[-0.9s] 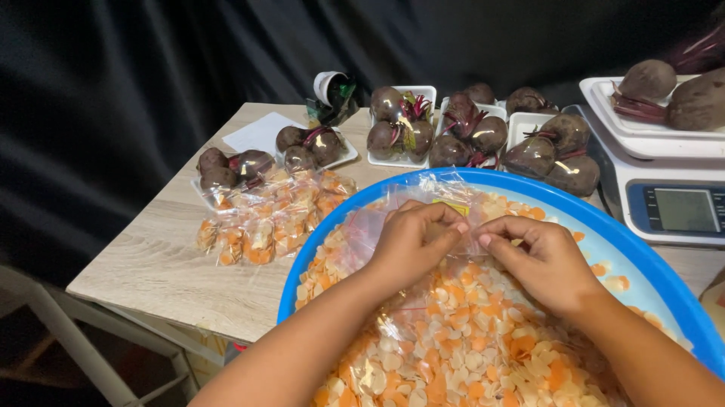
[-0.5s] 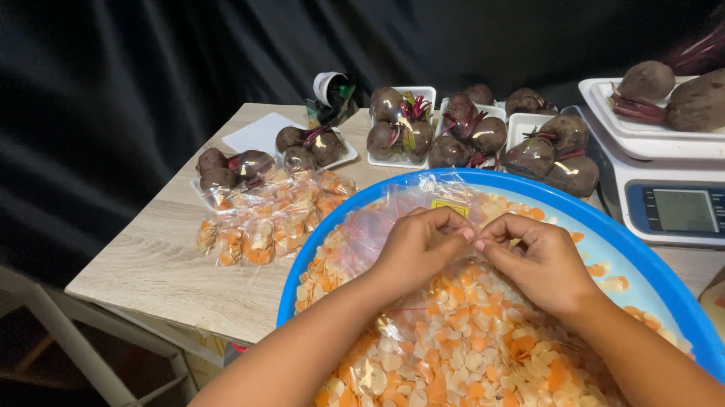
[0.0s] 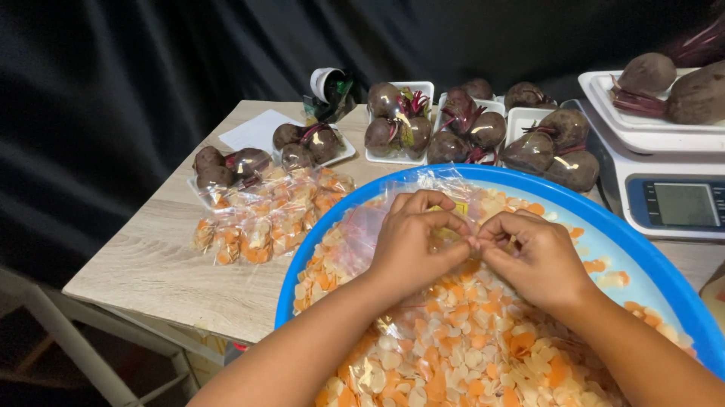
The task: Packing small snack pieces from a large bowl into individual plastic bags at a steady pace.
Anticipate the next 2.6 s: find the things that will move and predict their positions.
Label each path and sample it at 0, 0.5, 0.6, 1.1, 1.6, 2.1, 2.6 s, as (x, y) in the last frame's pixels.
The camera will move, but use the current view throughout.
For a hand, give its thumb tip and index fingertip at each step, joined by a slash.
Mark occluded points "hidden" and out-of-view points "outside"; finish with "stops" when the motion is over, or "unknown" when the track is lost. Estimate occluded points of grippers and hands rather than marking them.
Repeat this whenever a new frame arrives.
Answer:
small clear plastic bag: (467, 249) (466, 251) (468, 248) (475, 241) (474, 246) (436, 225) (441, 222)
left hand: (467, 247)/(462, 237) (462, 245)/(456, 243) (458, 245)/(452, 242) (465, 255)/(459, 248) (484, 270)/(485, 226) (455, 231)/(445, 194) (458, 236)/(452, 195)
right hand: (481, 245)/(480, 244) (477, 253)/(478, 251) (487, 244)/(485, 244) (495, 243)/(491, 230) (480, 249)/(486, 231) (479, 265)/(494, 244) (456, 347)/(444, 335)

